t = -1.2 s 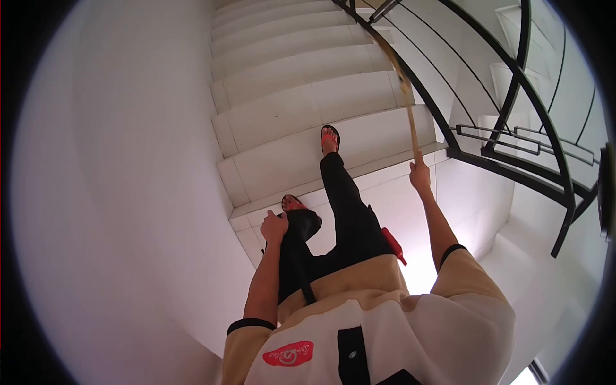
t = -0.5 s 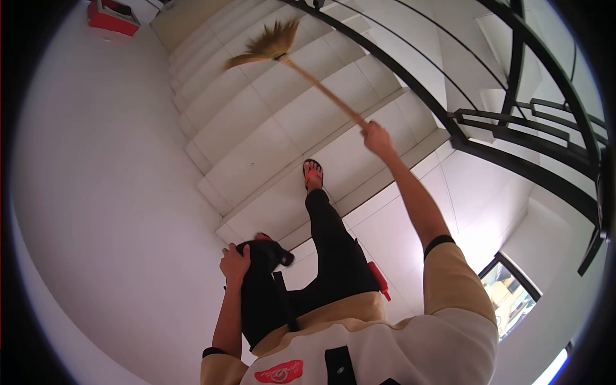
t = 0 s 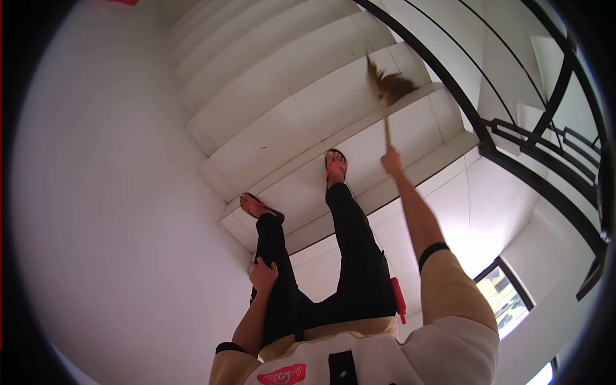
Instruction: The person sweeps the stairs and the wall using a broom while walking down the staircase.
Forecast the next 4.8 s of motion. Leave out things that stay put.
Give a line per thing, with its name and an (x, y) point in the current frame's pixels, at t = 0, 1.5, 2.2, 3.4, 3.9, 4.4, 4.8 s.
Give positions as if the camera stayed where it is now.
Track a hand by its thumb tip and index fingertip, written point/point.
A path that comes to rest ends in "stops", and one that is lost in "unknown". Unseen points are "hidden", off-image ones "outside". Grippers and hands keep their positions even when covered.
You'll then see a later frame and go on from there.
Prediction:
straw broom with wooden handle: (385, 106) (189, 184) (180, 148) (256, 129) (347, 119) (392, 34) (329, 69)
left hand: (273, 264)/(261, 262) (256, 272)/(248, 272) (255, 271)/(247, 271) (259, 269)/(250, 269) (262, 242)/(249, 242) (270, 198)/(255, 187) (245, 184)/(235, 170)
right hand: (384, 155)/(386, 149) (230, 236)/(228, 239) (224, 208)/(229, 213) (281, 182)/(284, 177) (342, 149)/(341, 148) (414, 118)/(417, 100) (332, 97)/(332, 98)

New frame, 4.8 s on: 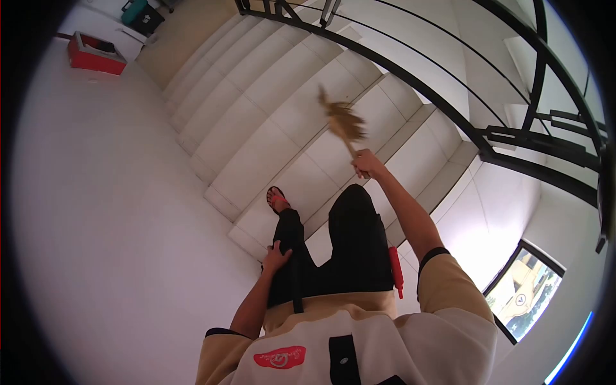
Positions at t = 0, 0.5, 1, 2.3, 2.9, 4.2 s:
straw broom with wooden handle: (345, 135) (310, 64) (332, 55) (274, 144) (195, 199) (203, 199)
left hand: (291, 252)/(277, 240) (292, 236)/(278, 225) (299, 225)/(284, 216) (268, 253)/(256, 249) (258, 260)/(249, 260) (261, 256)/(252, 257)
right hand: (354, 161)/(353, 161) (356, 104)/(356, 100) (391, 110)/(389, 100) (291, 180)/(294, 182) (212, 216)/(212, 218) (226, 215)/(225, 219)

